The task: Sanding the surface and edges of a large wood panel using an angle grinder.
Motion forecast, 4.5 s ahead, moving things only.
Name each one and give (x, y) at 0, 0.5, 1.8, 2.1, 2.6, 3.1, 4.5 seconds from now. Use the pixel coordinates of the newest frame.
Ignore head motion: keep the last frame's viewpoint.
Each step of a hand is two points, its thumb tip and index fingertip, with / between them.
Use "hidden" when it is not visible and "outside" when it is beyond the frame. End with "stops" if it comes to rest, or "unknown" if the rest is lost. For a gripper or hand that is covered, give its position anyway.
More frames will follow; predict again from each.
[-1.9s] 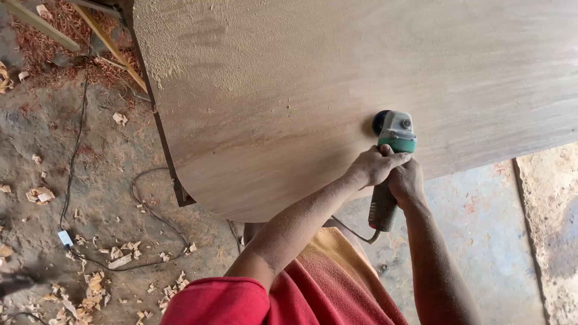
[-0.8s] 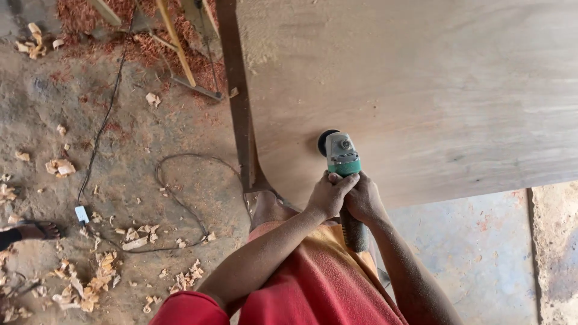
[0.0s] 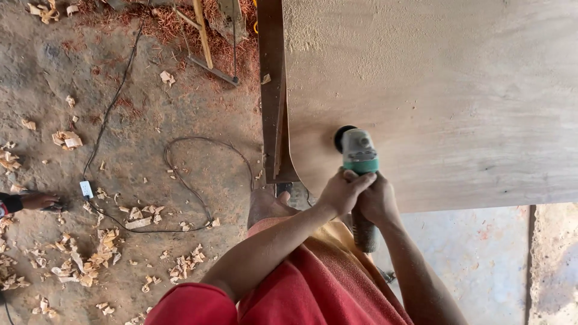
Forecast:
green and grey corded angle grinder: (361, 167) (327, 157) (385, 185) (381, 185) (420, 188) (491, 183) (411, 187)
left hand: (369, 175)/(361, 177) (333, 162)/(330, 165) (395, 196)/(379, 191) (395, 207)/(392, 203) (436, 201)/(410, 195) (507, 193)/(478, 193) (423, 199)/(400, 197)
right hand: (351, 174)/(358, 179) (320, 167)/(329, 167) (377, 191)/(382, 193) (375, 193)/(377, 193) (409, 195)/(416, 194) (482, 183)/(475, 189) (404, 189)/(401, 196)

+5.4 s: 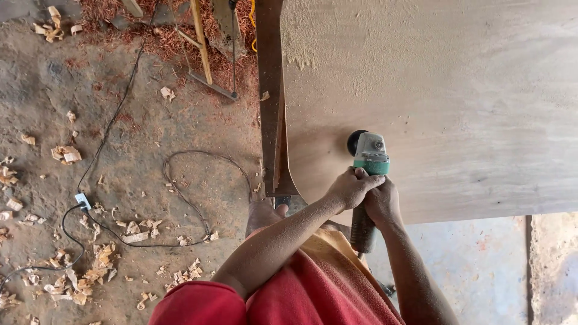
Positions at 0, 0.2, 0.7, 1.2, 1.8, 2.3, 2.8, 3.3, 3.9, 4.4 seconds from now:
green and grey corded angle grinder: (371, 169) (339, 165) (354, 171) (446, 174) (430, 182) (461, 180) (412, 180) (389, 184) (368, 195) (460, 211)
left hand: (380, 179)/(364, 182) (348, 174)/(344, 177) (365, 178)/(359, 175) (461, 184)/(431, 184) (447, 191)/(423, 189) (476, 191)/(449, 192) (425, 190)/(399, 189) (403, 195)/(393, 196) (380, 205)/(373, 200) (475, 226)/(443, 215)
right hand: (359, 172)/(361, 181) (332, 172)/(336, 177) (344, 184)/(353, 178) (437, 177)/(434, 186) (425, 187)/(421, 193) (452, 183)/(445, 191) (406, 182)/(400, 188) (382, 195)/(385, 195) (362, 205)/(364, 200) (450, 214)/(440, 218)

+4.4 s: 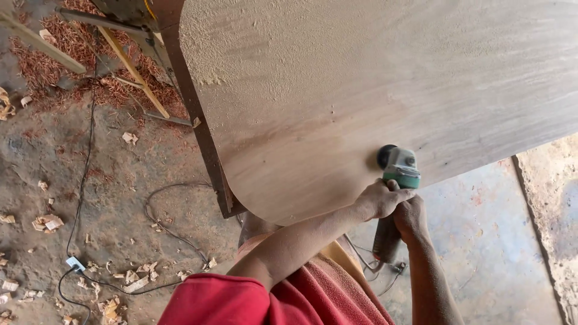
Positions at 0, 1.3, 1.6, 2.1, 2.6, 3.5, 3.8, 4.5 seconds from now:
green and grey corded angle grinder: (400, 181) (258, 160) (251, 162) (263, 167) (342, 150) (359, 135) (308, 144) (265, 151)
left hand: (414, 194)/(389, 189) (266, 165)/(261, 174) (257, 168)/(264, 172) (270, 172)/(272, 174) (355, 156)/(339, 160) (371, 141)/(358, 146) (318, 149)/(310, 153) (271, 156)/(280, 166)
right hand: (390, 188)/(385, 193) (251, 173)/(263, 174) (248, 176)/(259, 172) (256, 182)/(272, 175) (335, 159)/(344, 160) (349, 138)/(351, 147) (295, 149)/(304, 154) (263, 167)/(272, 162)

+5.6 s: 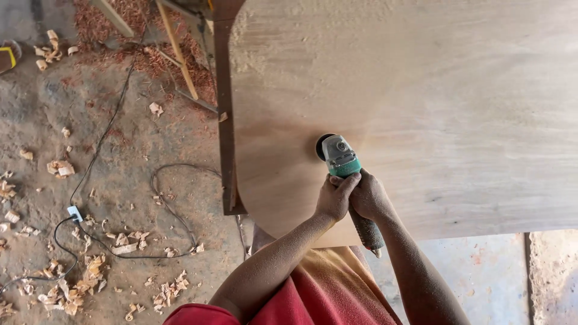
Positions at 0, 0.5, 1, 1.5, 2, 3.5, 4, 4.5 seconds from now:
green and grey corded angle grinder: (345, 169) (433, 170) (421, 163) (345, 167) (273, 165) (346, 161) (432, 162) (426, 158)
left hand: (358, 175)/(348, 176) (450, 179)/(422, 181) (435, 171)/(407, 175) (355, 175)/(337, 178) (278, 171)/(276, 175) (355, 168)/(341, 171) (446, 170)/(415, 171) (439, 166)/(405, 166)
right hand: (339, 183)/(349, 177) (422, 173)/(418, 181) (414, 161)/(407, 171) (333, 172)/(334, 179) (263, 175)/(280, 174) (334, 166)/(345, 172) (422, 161)/(416, 172) (418, 157)/(411, 166)

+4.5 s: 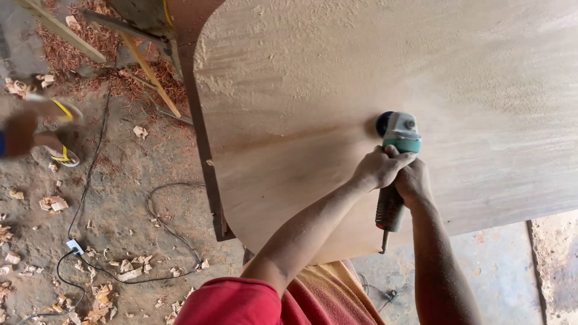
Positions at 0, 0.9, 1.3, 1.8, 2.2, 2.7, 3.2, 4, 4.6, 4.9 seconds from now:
green and grey corded angle grinder: (401, 148) (258, 158) (259, 156) (254, 161) (250, 165) (324, 152) (435, 137) (416, 140) (371, 142) (341, 145)
left hand: (414, 156)/(383, 156) (265, 165)/(262, 169) (264, 162)/(263, 165) (258, 167)/(261, 171) (254, 171)/(256, 174) (334, 159)/(319, 162) (418, 199)/(391, 189) (244, 240)/(232, 247) (227, 239)/(218, 242) (214, 237)/(208, 244)
right hand: (392, 149)/(387, 158) (242, 168)/(258, 170) (244, 167)/(264, 169) (243, 173)/(261, 173) (240, 177)/(259, 175) (309, 158)/(322, 165) (430, 127)/(424, 136) (407, 131)/(406, 140) (362, 133)/(363, 139) (328, 138)/(333, 145)

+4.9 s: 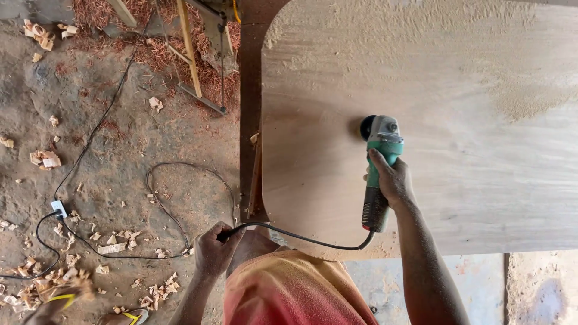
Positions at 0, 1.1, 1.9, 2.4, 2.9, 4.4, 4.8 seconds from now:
green and grey corded angle grinder: (382, 160) (365, 148) (415, 158) (450, 154) (384, 147) (345, 143) (402, 141)
left hand: (241, 229)/(233, 235) (228, 227)/(222, 232) (273, 218)/(267, 221) (299, 215)/(287, 224) (262, 211)/(256, 217) (244, 217)/(240, 225) (273, 215)/(266, 218)
right hand: (372, 151)/(372, 158) (356, 138)/(358, 146) (409, 147)/(407, 154) (449, 140)/(441, 150) (373, 136)/(373, 145) (330, 139)/(338, 146) (390, 132)/(391, 140)

